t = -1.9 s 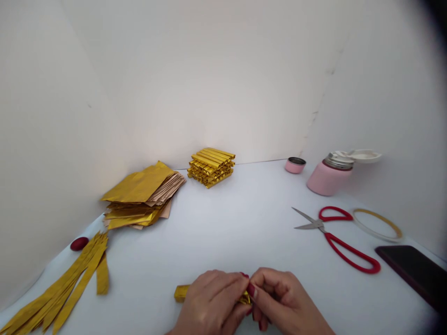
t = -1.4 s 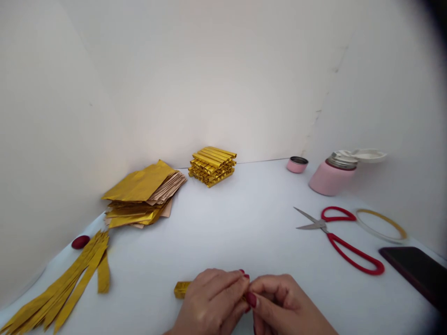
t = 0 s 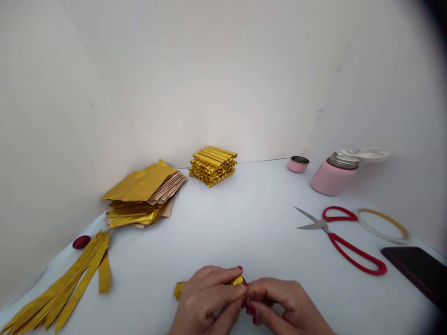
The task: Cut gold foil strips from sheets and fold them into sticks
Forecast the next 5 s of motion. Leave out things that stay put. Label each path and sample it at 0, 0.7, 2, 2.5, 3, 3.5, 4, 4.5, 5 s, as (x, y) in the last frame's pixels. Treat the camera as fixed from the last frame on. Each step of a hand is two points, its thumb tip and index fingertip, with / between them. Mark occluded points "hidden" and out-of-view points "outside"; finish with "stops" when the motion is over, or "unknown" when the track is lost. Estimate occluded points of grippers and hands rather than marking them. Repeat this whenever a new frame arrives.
folded gold foil stick: (212, 288) (212, 290) (219, 284) (215, 285) (227, 274) (238, 259) (242, 252) (239, 264) (242, 277)
left hand: (241, 293)/(253, 291) (246, 297)/(253, 283) (239, 290)/(247, 277) (241, 289)/(247, 280) (232, 276)/(235, 264) (225, 270)/(225, 249) (218, 261)/(222, 247) (224, 267)/(232, 265) (233, 280)/(246, 280)
right hand: (249, 302)/(247, 319) (250, 292)/(251, 308) (253, 287)/(250, 291) (250, 281)/(250, 300) (252, 268)/(256, 285) (264, 256)/(256, 248) (265, 247)/(259, 239) (259, 265)/(251, 264) (254, 278)/(243, 282)

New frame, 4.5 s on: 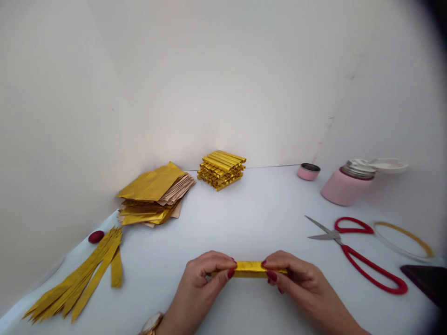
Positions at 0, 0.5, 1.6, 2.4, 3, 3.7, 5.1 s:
folded gold foil stick: (249, 269) (252, 283) (249, 274) (243, 269) (246, 256) (231, 286) (221, 294)
left hand: (235, 270)/(242, 269) (243, 284)/(257, 286) (236, 273)/(242, 280) (233, 270)/(240, 272) (224, 260)/(228, 251) (245, 290)/(250, 270) (249, 295)/(258, 287)
right hand: (270, 271)/(262, 270) (265, 284)/(253, 288) (276, 274)/(266, 276) (277, 269)/(270, 269) (281, 256)/(276, 256) (266, 287)/(260, 294) (255, 299)/(248, 313)

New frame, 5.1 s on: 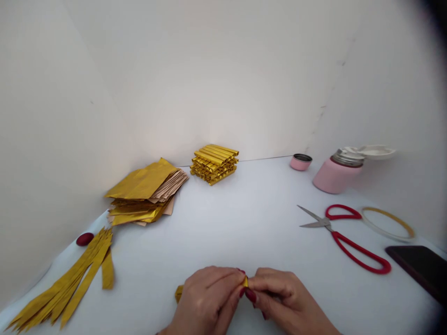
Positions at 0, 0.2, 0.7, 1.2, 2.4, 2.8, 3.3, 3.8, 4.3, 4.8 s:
folded gold foil stick: (212, 289) (213, 290) (213, 290) (215, 289) (220, 277) (224, 274) (216, 281) (212, 283) (212, 284) (220, 274)
left hand: (240, 288)/(249, 280) (241, 290)/(249, 282) (242, 292)/(251, 282) (236, 288)/(252, 281) (237, 280)/(246, 266) (231, 274)/(243, 267) (235, 282)/(248, 272) (239, 283)/(250, 273) (241, 287)/(247, 275) (233, 277)/(242, 268)
right hand: (247, 291)/(240, 306) (247, 291)/(249, 308) (249, 289)/(250, 304) (248, 289)/(247, 301) (252, 280)/(252, 294) (254, 269)/(252, 277) (250, 283)/(246, 290) (251, 285)/(247, 295) (249, 288)/(245, 294) (251, 275)/(251, 280)

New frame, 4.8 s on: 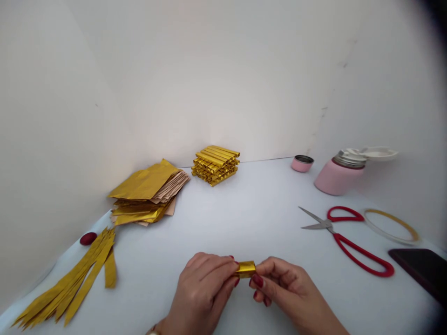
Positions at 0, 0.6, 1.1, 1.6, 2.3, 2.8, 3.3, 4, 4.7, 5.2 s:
folded gold foil stick: (221, 274) (219, 274) (214, 278) (214, 275) (214, 279) stops
left hand: (234, 277)/(243, 268) (238, 277)/(246, 271) (242, 286)/(252, 286) (242, 284)/(251, 283) (235, 283)/(245, 271) (242, 288)/(252, 283) (242, 290)/(254, 291) (241, 290)/(251, 291) (241, 290)/(254, 294) (238, 283)/(249, 284)
right hand: (251, 275)/(251, 280) (250, 283)/(251, 289) (248, 294)/(247, 304) (247, 295)/(242, 298) (248, 283)/(243, 283) (251, 292)/(248, 307) (250, 294)/(248, 312) (253, 294)/(247, 308) (253, 295)/(252, 308) (251, 290)/(249, 296)

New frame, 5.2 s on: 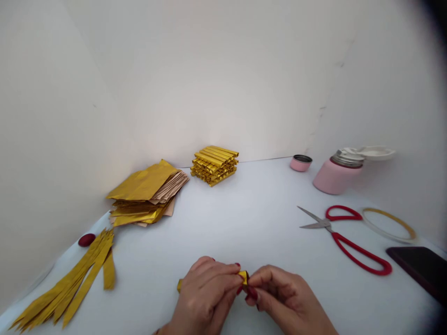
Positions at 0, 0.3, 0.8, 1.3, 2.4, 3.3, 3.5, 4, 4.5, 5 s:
folded gold foil stick: (213, 282) (213, 286) (213, 277) (220, 275) (238, 244) (232, 284) (233, 290) (216, 287) (211, 291) (212, 291)
left hand: (236, 283)/(247, 283) (236, 282)/(247, 281) (239, 286)/(249, 288) (234, 281)/(242, 269) (212, 247)/(204, 223) (238, 279)/(240, 265) (240, 276)/(251, 292) (240, 293)/(248, 278) (240, 292)/(253, 289) (240, 290)/(256, 295)
right hand: (250, 290)/(248, 296) (252, 289)/(248, 297) (250, 294)/(246, 304) (252, 282)/(250, 270) (262, 253)/(261, 248) unknown

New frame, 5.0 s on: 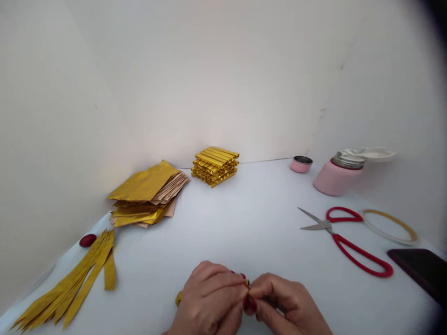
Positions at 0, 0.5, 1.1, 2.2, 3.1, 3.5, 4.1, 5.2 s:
folded gold foil stick: (213, 292) (212, 292) (213, 287) (214, 281) (215, 277) (216, 280) (214, 281) (214, 284)
left hand: (240, 292)/(257, 297) (236, 290)/(254, 294) (237, 288)/(248, 284) (238, 288)/(249, 291) (240, 286)/(249, 279) (241, 287)/(251, 292) (240, 290)/(249, 293) (240, 292)/(248, 291)
right hand: (252, 297)/(252, 313) (250, 295)/(248, 304) (254, 291)/(248, 300) (252, 295)/(248, 307) (254, 291)/(250, 305) (256, 293)/(250, 307) (255, 295)/(251, 311) (253, 293)/(248, 304)

